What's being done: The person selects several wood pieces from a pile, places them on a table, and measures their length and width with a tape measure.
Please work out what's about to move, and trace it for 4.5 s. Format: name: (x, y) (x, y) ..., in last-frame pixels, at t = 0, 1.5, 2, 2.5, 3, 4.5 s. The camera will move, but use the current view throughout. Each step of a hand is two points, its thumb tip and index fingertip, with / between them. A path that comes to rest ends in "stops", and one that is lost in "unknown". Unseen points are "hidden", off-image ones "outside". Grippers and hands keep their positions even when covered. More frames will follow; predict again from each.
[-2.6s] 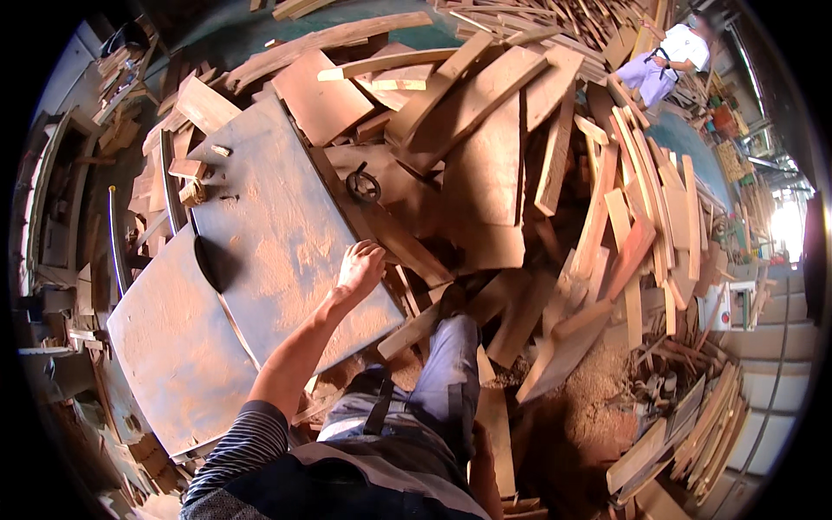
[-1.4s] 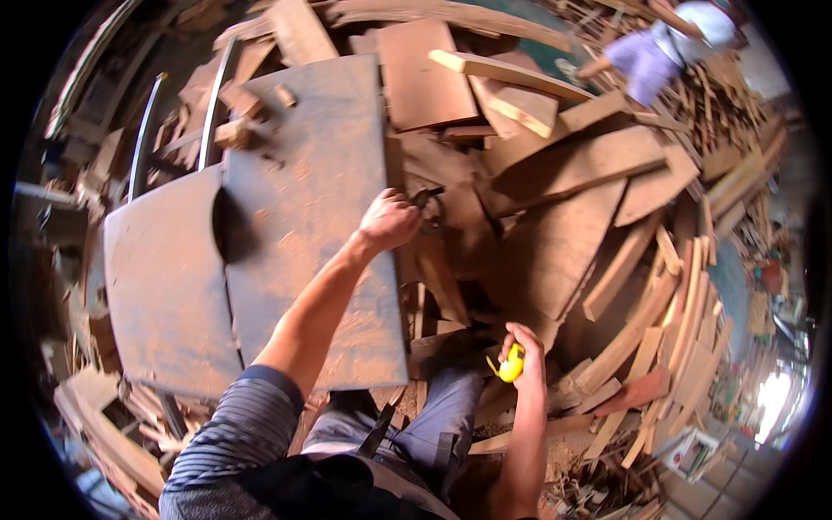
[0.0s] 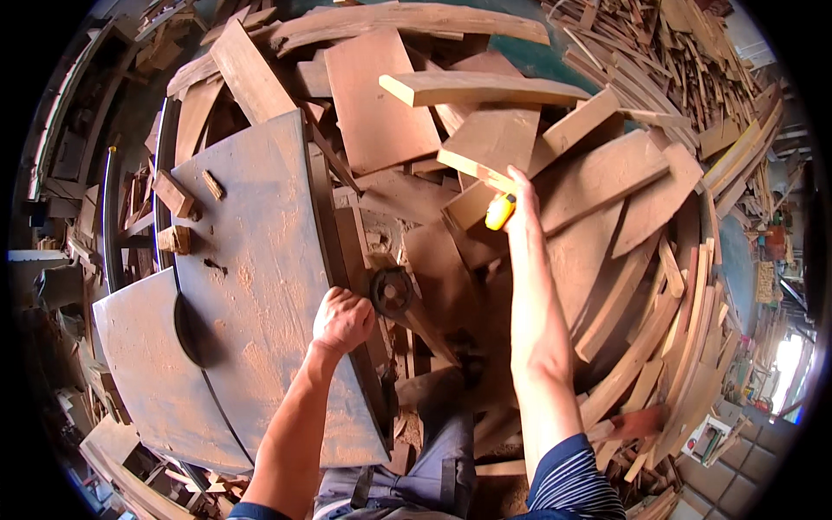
wide wooden plank: (491, 143) (349, 473) (334, 468) (324, 494) (289, 493) (275, 489)
yellow tape measure: (499, 212) outside (363, 510) outside outside outside
left hand: (369, 307)/(361, 315) (328, 483)/(340, 476) (258, 486)/(292, 477) (282, 505)/(289, 488) (214, 468)/(232, 468) (235, 493)/(239, 484)
right hand: (511, 165)/(503, 175) outside/(376, 513) (343, 492)/(347, 477) (327, 511)/(332, 497) (334, 518)/(331, 511) outside/(302, 510)

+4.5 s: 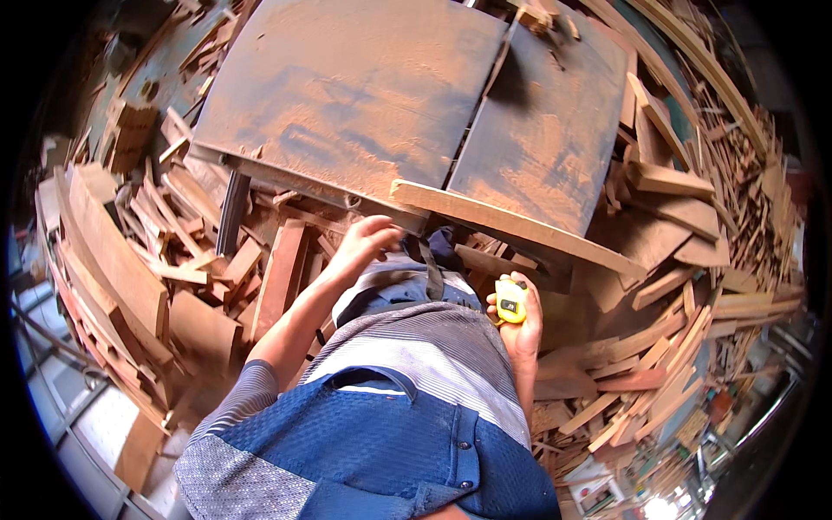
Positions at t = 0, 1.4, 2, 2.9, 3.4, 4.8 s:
wide wooden plank: (520, 231) (533, 230) (534, 233) (541, 234) (541, 232) (523, 234)
yellow tape measure: (511, 300) (546, 341) (587, 348) (578, 348) (579, 348) (631, 295)
left hand: (397, 234)/(399, 228) (480, 227)/(487, 193) (480, 221)/(473, 204) (479, 221)/(475, 204) (479, 224)/(473, 205) (404, 192)/(407, 196)
right hand: (534, 291)/(517, 274) (542, 335)/(556, 320) (584, 338)/(592, 334) (572, 338)/(584, 336) (569, 337)/(592, 336) (645, 279)/(643, 275)

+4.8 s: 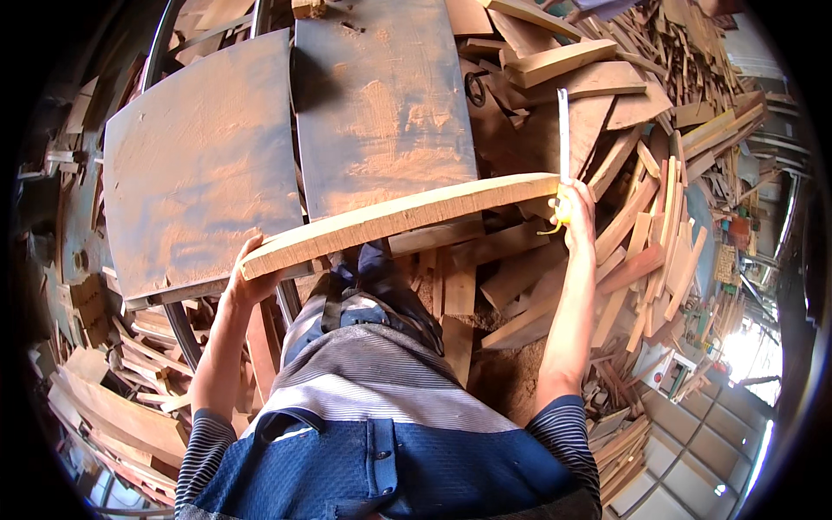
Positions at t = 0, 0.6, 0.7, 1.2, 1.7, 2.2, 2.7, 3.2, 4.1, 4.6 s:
wide wooden plank: (406, 216) (338, 198) (326, 196) (352, 227) (353, 221) (351, 220) (336, 184) (305, 206) stops
yellow tape measure: (560, 209) (503, 205) (496, 209) (510, 286) (489, 312) (507, 272) (492, 201) (450, 229) (375, 299) (412, 306)
left hand: (274, 249)/(285, 248) (192, 246)/(205, 227) (191, 245)/(198, 219) (212, 256)/(204, 244) (225, 268)/(219, 251) (218, 271)/(206, 247) (207, 210)/(210, 206) (199, 234)/(178, 226) (355, 277)/(354, 282) (306, 240)/(291, 212)
right hand: (566, 185)/(564, 181) (514, 186)/(508, 182) (506, 189)/(500, 187) (515, 271)/(517, 259) (501, 299)/(499, 286) (506, 254)/(524, 233) (483, 180)/(482, 169) (434, 210)/(438, 192) (359, 300)/(367, 260) (398, 291)/(399, 285)

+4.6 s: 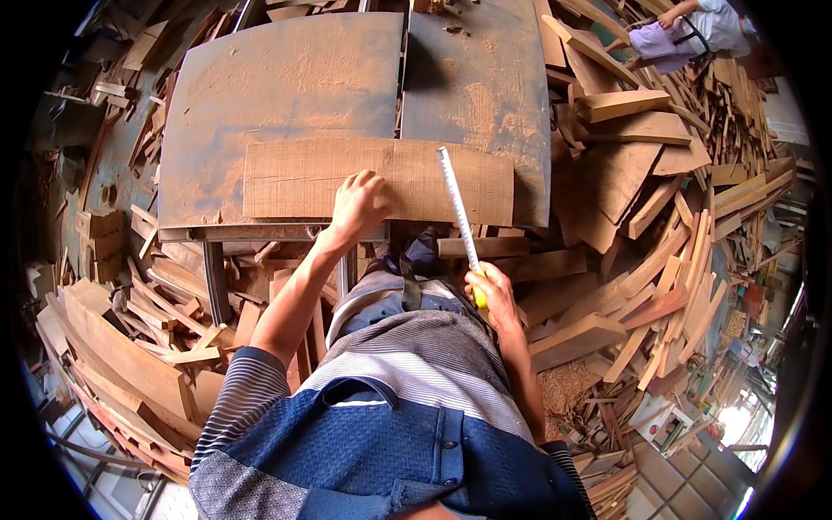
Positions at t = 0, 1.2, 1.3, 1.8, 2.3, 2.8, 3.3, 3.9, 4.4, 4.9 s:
yellow tape measure: (480, 291) (455, 285) (454, 284) (455, 284) (456, 285) (456, 286) (457, 283) (497, 267) (509, 244) (533, 265)
left hand: (390, 208)/(381, 178) (384, 221)/(384, 197) (384, 221)/(384, 198) (384, 221)/(383, 199) (383, 221)/(383, 198) (385, 221)/(385, 198) (383, 216)/(384, 196) (401, 228)/(407, 235) (397, 201)/(404, 205) (385, 207)/(391, 201)
right hand: (471, 274)/(469, 270) (448, 265)/(450, 265) (448, 266)/(449, 265) (447, 266)/(448, 265) (449, 265)/(452, 263) (448, 264)/(450, 264) (450, 263)/(454, 261) (502, 240)/(507, 244) (502, 215)/(507, 222) (524, 238)/(520, 241)

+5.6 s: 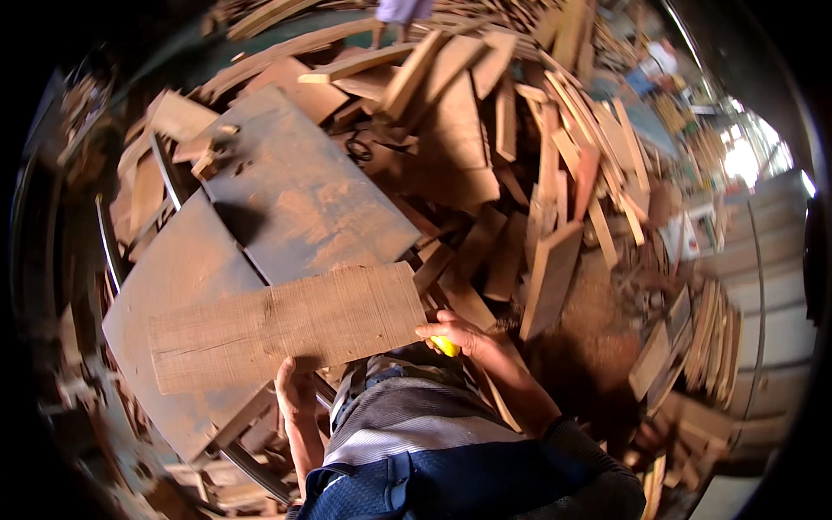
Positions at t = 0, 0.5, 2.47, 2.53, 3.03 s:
wide wooden plank: (289, 325) (397, 288) (446, 360) (440, 362) (375, 356)
yellow tape measure: (445, 343) (498, 407) (526, 403) (522, 401) (449, 380)
left hand: (292, 363)/(297, 355) (393, 317)/(398, 303) (427, 355)/(428, 358) (419, 355)/(420, 358) (347, 353)/(347, 351)
right hand: (419, 331)/(425, 332) (494, 386)/(476, 372) (522, 379)/(510, 387) (512, 376)/(506, 385) (430, 364)/(429, 369)

